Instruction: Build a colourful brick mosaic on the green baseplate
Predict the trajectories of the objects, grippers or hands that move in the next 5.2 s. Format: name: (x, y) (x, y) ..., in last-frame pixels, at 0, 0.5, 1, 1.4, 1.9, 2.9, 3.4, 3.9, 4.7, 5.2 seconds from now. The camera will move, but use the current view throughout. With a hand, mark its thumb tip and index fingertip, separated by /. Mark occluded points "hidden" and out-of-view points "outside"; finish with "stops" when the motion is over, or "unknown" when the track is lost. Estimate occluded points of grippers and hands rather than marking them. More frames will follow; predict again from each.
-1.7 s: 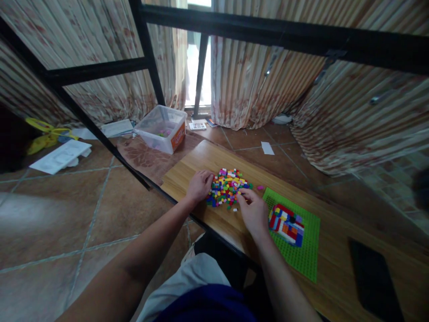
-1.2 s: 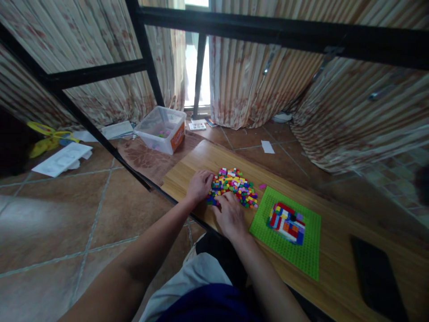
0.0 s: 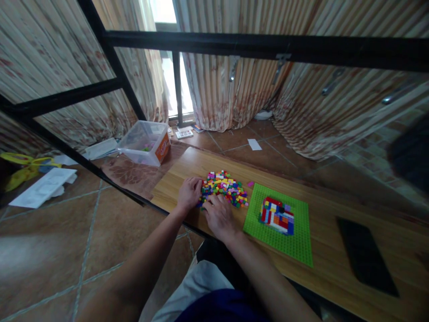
blue brick: (206, 202) (221, 201) (226, 204) (228, 202) (228, 200) (228, 194) (229, 191) (280, 215) (299, 218) (294, 214)
right hand: (206, 208)/(204, 211) (225, 196)/(221, 195) (227, 197)/(225, 198) (231, 195)/(228, 194) (228, 199)/(230, 191) (229, 191)/(226, 188) (229, 189)/(228, 189) (285, 219)/(279, 212) (303, 220)/(298, 216) (300, 219)/(295, 215)

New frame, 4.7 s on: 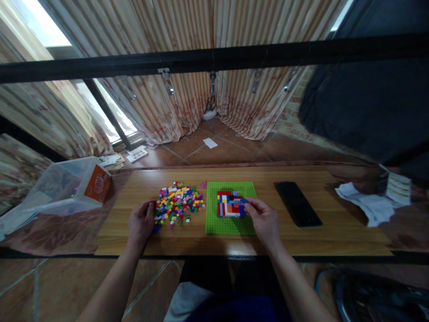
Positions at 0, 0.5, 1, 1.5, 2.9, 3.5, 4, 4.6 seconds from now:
pink brick: (203, 184) (203, 184) (203, 184) (203, 184) (203, 184) (203, 187) (250, 184) (242, 198)
blue brick: (244, 201) (240, 199) (236, 195) (237, 196) (239, 199) (239, 199) (239, 199) hidden
right hand: (245, 203)/(244, 200) (244, 203)/(241, 200) (240, 198)/(237, 195) (239, 197)/(238, 190) (236, 194)/(239, 189) (205, 188)/(202, 190) (250, 185)/(249, 183) (243, 200)/(240, 200)

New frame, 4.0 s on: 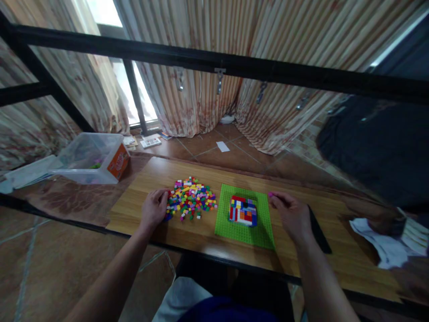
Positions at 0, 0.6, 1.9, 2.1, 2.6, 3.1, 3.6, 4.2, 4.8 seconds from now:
pink brick: (271, 195) (259, 207) (254, 202) (255, 202) (251, 207) stops
dark blue brick: (168, 217) (168, 217) (168, 217) (168, 217) (168, 217) (168, 217) (165, 219) (210, 208) (208, 207)
right hand: (271, 196)/(269, 194) (259, 209)/(255, 208) (251, 203)/(253, 198) (250, 203)/(252, 199) (268, 209)/(264, 208) (188, 236)/(183, 237) (165, 222)/(168, 218) (208, 210)/(208, 204) (210, 201)/(207, 200)

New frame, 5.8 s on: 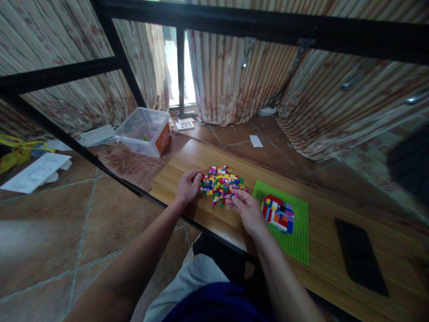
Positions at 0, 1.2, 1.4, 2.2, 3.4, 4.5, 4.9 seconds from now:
dark blue brick: (232, 197) (246, 201) (264, 212) (294, 212) (290, 211) (293, 216) (293, 216)
right hand: (232, 196)/(231, 191) (247, 200)/(243, 199) (269, 215)/(263, 208) (297, 216)/(294, 208) (299, 206)/(290, 206) (227, 214)/(224, 209) (205, 211)/(199, 210)

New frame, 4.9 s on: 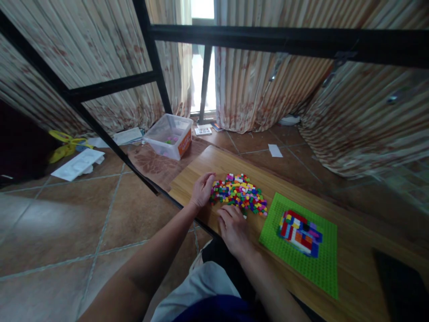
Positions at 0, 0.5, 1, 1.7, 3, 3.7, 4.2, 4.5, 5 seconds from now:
purple brick: hidden hidden (212, 195) (216, 196) (333, 245) (308, 227) (308, 226) (309, 226) (310, 232)
left hand: (213, 176)/(217, 175) (208, 174)/(213, 172) (203, 172)/(209, 170) (206, 173)/(210, 171) (212, 172)/(213, 171) stops
right hand: (221, 217)/(214, 215) (222, 205)/(217, 201) (212, 201)/(208, 200) (215, 201)/(213, 200) (338, 250)/(329, 245) (306, 228)/(309, 227) (303, 227)/(306, 217) (304, 227)/(306, 217) (329, 237)/(324, 231)

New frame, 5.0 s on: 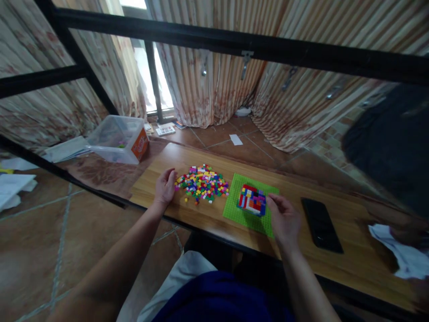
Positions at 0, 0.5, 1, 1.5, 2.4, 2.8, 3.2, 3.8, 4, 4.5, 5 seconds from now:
small purple brick: hidden (197, 202) (193, 195) (235, 210) (261, 198) (257, 198) (263, 196) (262, 196) (257, 196) stops
right hand: (269, 199)/(267, 196) (193, 212)/(189, 211) (186, 201)/(184, 204) (236, 214)/(230, 211) (261, 199)/(261, 195) (261, 200)/(264, 193) (265, 196)/(266, 191) (263, 197)/(266, 193) (262, 196)/(264, 190) (209, 192)/(207, 194) (220, 195)/(216, 192)

